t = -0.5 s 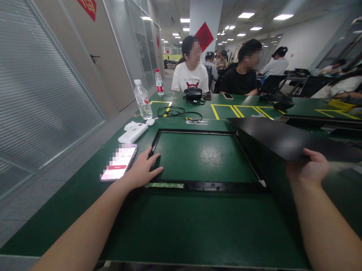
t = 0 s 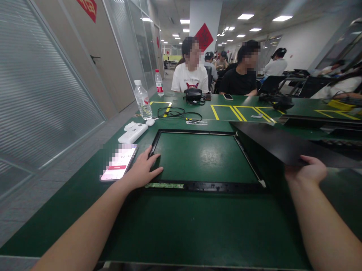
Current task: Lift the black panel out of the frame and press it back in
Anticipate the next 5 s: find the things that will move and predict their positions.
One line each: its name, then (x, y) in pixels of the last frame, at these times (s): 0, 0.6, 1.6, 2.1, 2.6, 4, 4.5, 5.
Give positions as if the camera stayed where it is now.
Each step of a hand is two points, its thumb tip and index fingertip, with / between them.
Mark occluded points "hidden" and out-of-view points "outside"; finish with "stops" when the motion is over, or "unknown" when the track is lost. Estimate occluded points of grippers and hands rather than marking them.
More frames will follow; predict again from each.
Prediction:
flat black rectangular panel: (283, 142) (279, 142) (272, 141) (272, 142) hidden (204, 150) (185, 144) (194, 149)
left hand: (162, 168)/(159, 155) (162, 167)/(160, 155) (162, 167)/(160, 155) (163, 168)/(160, 156) (163, 168)/(160, 156) (145, 151)/(149, 141) (139, 144)/(141, 134) (151, 149)/(153, 142)
right hand: (298, 156)/(307, 155) (290, 158)/(298, 158) (280, 160)/(285, 155) (280, 160)/(285, 155) unknown

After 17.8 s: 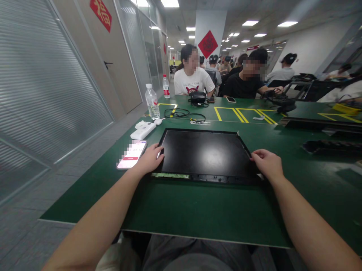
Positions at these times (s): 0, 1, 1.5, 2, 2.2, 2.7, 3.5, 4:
left hand: (163, 154)/(164, 148) (159, 152)/(161, 151) (158, 149)/(163, 148) (161, 149)/(160, 142) (164, 150)/(158, 140) (165, 150)/(166, 140) (172, 152)/(169, 149) (171, 152)/(165, 149)

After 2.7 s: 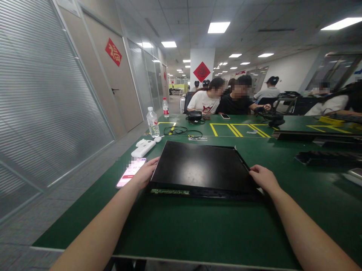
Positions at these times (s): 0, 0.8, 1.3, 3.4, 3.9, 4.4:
flat black rectangular panel: (201, 164) (200, 166) (200, 167) (244, 148) (259, 151) (277, 154)
left hand: (163, 167)/(165, 157) (171, 168)/(167, 166) (169, 169)/(163, 165) (164, 166)/(164, 163) (165, 172)/(166, 166) (165, 172)/(166, 168)
right hand: (250, 172)/(248, 173) (251, 173)/(249, 173) (250, 173)/(246, 166) (276, 157)/(276, 155) unknown

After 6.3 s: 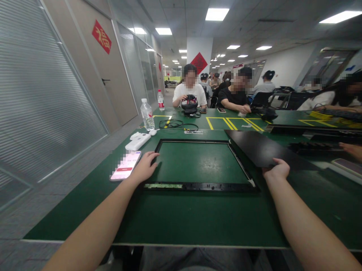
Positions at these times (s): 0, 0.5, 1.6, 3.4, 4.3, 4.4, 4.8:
flat black rectangular panel: (262, 148) (262, 148) (247, 140) (184, 155) (189, 155) stops
right hand: (271, 160)/(276, 159) (270, 160)/(275, 158) (268, 152)/(270, 145) (242, 157)/(240, 155) (243, 156)/(244, 155) stops

